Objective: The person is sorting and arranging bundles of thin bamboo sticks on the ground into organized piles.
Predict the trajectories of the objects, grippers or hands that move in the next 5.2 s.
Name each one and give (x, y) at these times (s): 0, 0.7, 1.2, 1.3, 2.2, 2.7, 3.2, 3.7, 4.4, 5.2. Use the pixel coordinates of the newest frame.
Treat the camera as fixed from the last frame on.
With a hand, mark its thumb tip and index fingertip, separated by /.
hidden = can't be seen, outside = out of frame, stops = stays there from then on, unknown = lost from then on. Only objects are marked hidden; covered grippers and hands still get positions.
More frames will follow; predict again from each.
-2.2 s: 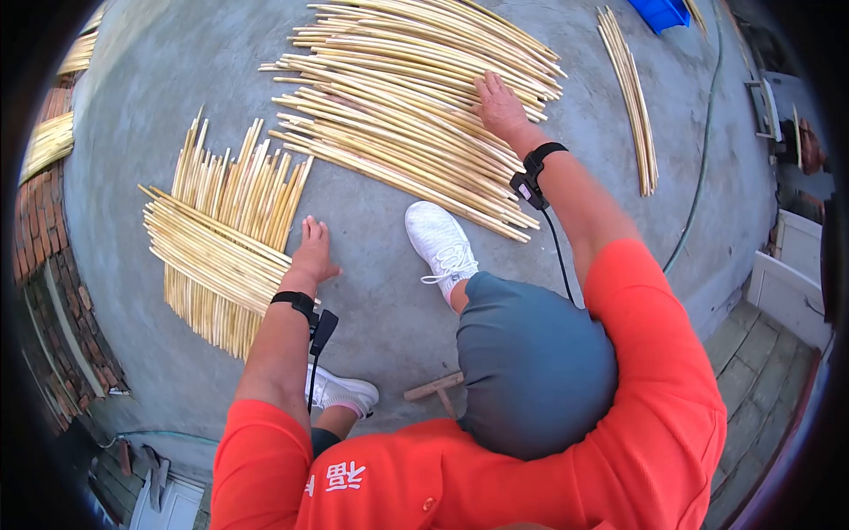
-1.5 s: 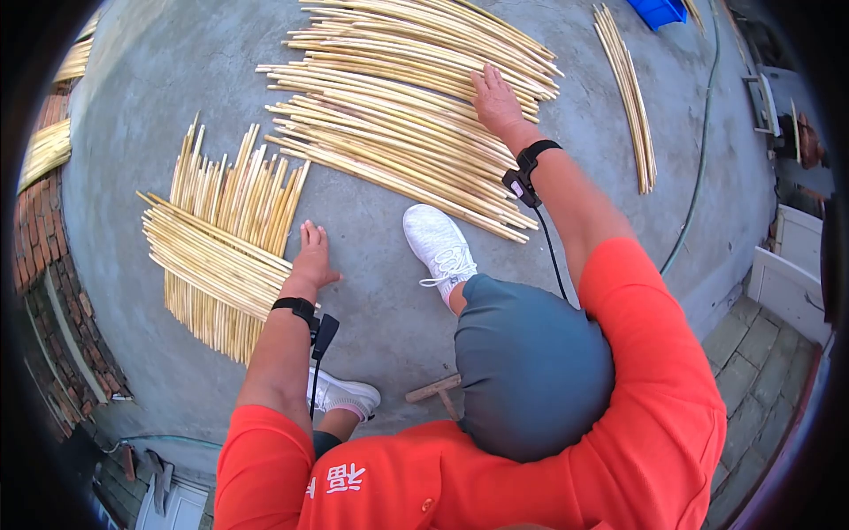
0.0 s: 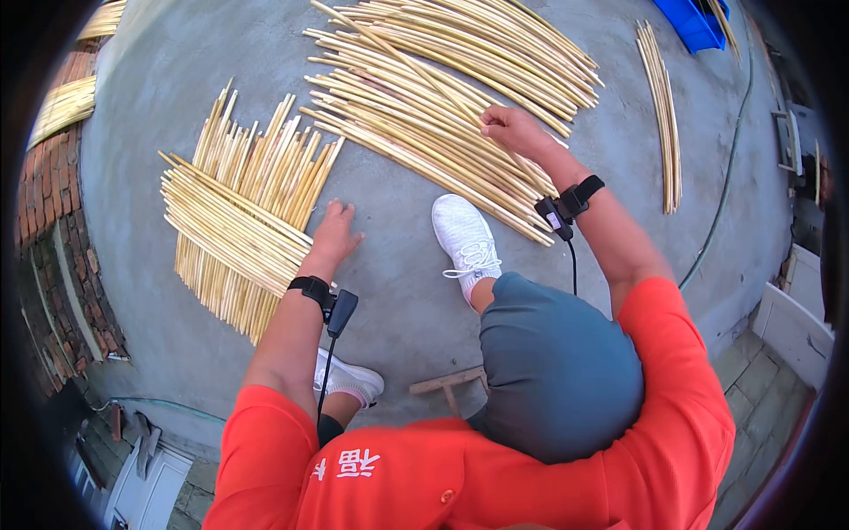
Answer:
thin bamboo stick: (440, 87) (320, 153) (245, 199) (245, 199) (248, 200) (255, 203) (253, 206) (252, 208) (246, 198) (245, 201)
left hand: (363, 235)/(350, 200) (377, 189)/(378, 192) (289, 215)/(293, 222) (288, 215)/(292, 223) (285, 220)/(272, 201) (281, 222)/(276, 204) (271, 223)/(275, 208) (336, 218)/(322, 195) (273, 207)/(263, 185) (266, 211)/(253, 191)
right hand: (481, 128)/(484, 128) (401, 179)/(394, 176) (435, 191)/(427, 190) (436, 192)/(428, 191) (444, 197)/(438, 196) (449, 190)/(444, 191) (454, 187)/(448, 189) (482, 138)/(479, 131) (501, 137)/(501, 126) (501, 137)/(500, 125)

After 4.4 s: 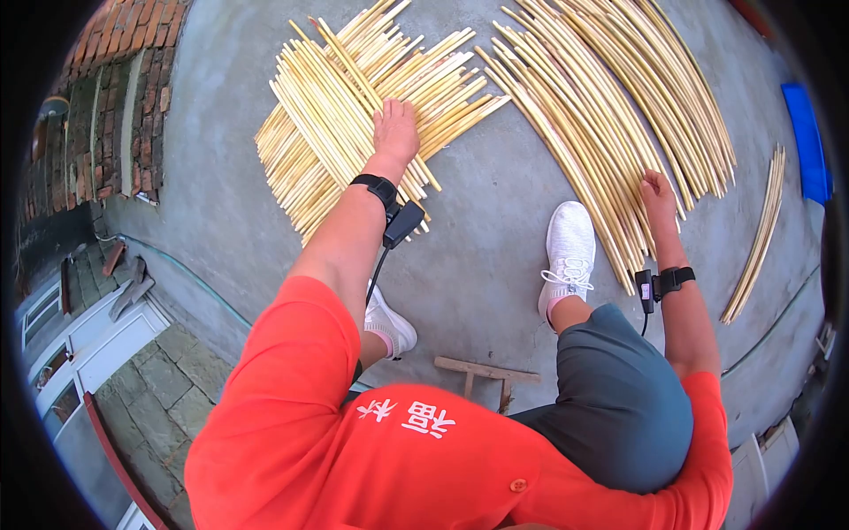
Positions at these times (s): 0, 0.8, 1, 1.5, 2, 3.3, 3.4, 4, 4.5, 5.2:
left hand: (405, 124)/(405, 98) (394, 124)/(390, 99) (397, 129)/(390, 102) (409, 139)/(397, 113) (417, 144)/(399, 119) (399, 157)/(376, 136) (402, 154)/(379, 133) (422, 144)/(400, 122) unknown

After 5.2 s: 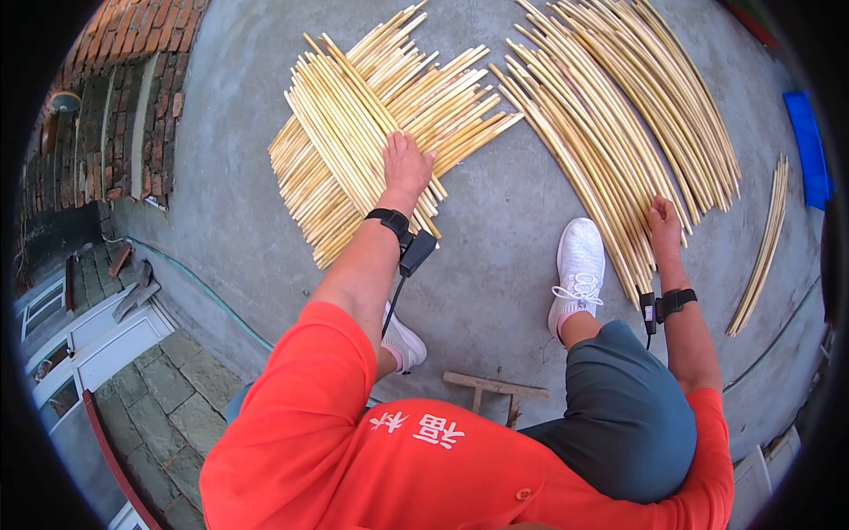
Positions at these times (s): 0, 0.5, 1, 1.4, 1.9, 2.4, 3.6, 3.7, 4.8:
thin bamboo stick: (386, 114) (390, 111) (390, 111) (390, 111) (378, 100) (383, 97) (378, 101) (372, 103) (375, 107)
left hand: (430, 150)/(406, 132) (372, 154)/(357, 128) (262, 310)/(249, 283) (339, 250)/(325, 223) (335, 245)/(322, 216) unknown
right hand: (652, 205)/(654, 194) (658, 206)/(660, 195) (722, 153)/(717, 138) (388, 117)/(398, 118) (409, 168)/(415, 167) (410, 167)/(420, 166) (390, 147)/(384, 120) (383, 158)/(378, 132) (375, 132)/(364, 112)

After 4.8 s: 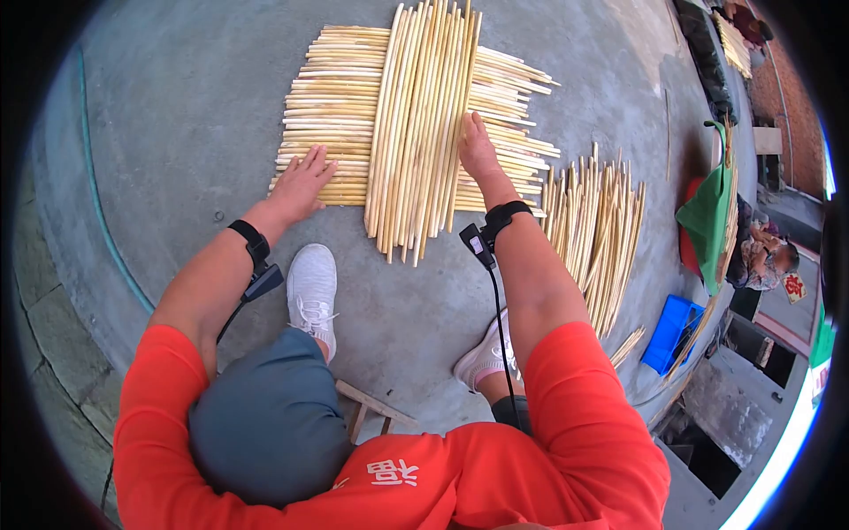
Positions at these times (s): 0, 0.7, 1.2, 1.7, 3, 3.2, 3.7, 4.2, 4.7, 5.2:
thin bamboo stick: hidden hidden hidden hidden hidden (389, 111) (384, 117) (377, 125) (372, 132) (376, 116)
right hand: (460, 134)/(466, 110) (411, 150)/(421, 117) (410, 150)/(422, 115) (412, 152)/(426, 116) (429, 136)/(450, 106) (418, 121)/(427, 110) (385, 120)/(386, 124) (380, 127)/(387, 132) stops

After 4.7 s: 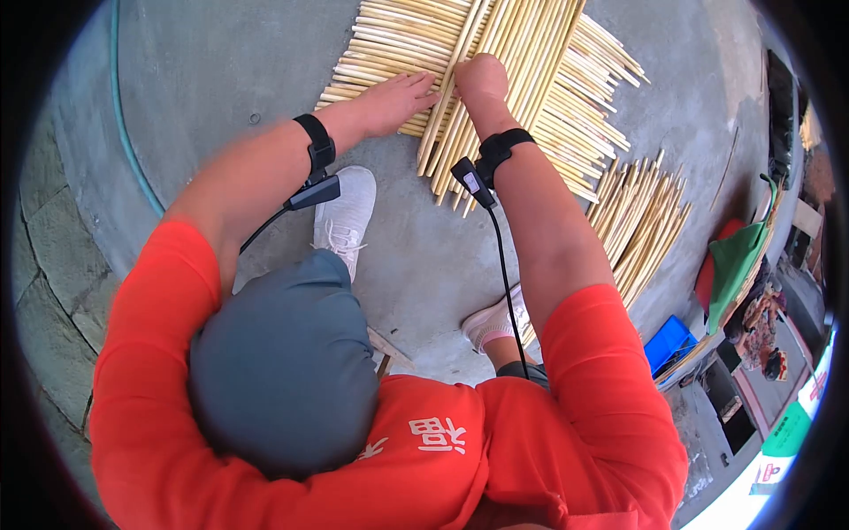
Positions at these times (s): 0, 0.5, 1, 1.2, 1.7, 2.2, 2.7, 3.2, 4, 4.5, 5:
thin bamboo stick: (459, 66) (470, 56) (550, 113) (603, 168) (626, 192) stops
left hand: (400, 102)/(438, 87) (396, 107)/(438, 90) (399, 108)/(442, 89) (419, 117)/(451, 87) (426, 122)/(459, 92) (424, 119)/(458, 94) (417, 109)/(446, 79) (417, 121)/(447, 96) (395, 133)/(424, 104) unknown
right hand: (465, 65)/(464, 75) (466, 68)/(470, 73) (542, 130)/(539, 135) (589, 180)/(585, 184) (574, 160)/(588, 151) (523, 133)/(543, 112) (527, 131)/(547, 112) (520, 129)/(540, 112) (528, 108)/(547, 90) (531, 89)/(552, 69) (504, 90)/(531, 63)

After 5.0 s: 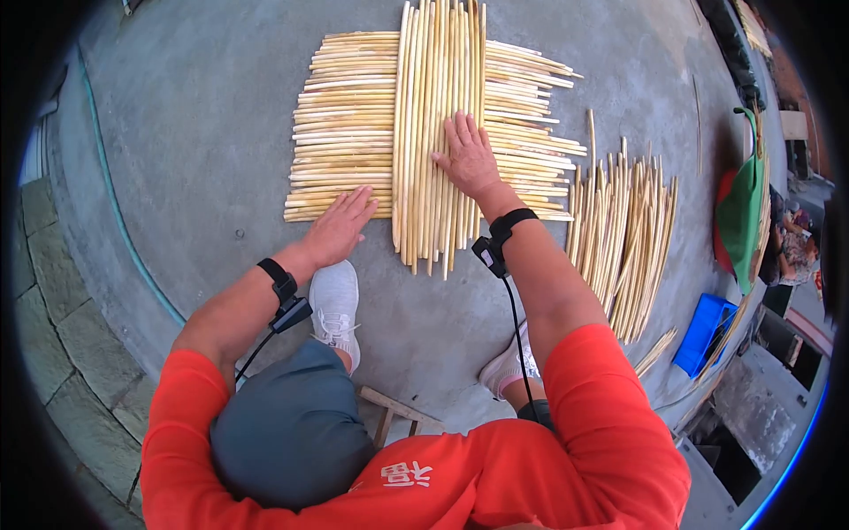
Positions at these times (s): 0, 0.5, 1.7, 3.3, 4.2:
left hand: (357, 234)/(374, 198) (322, 252)/(333, 216) outside unknown
right hand: (435, 149)/(452, 114) (652, 165)/(641, 168) (573, 375)/(589, 361) (584, 304)/(584, 303) (578, 337)/(574, 338)

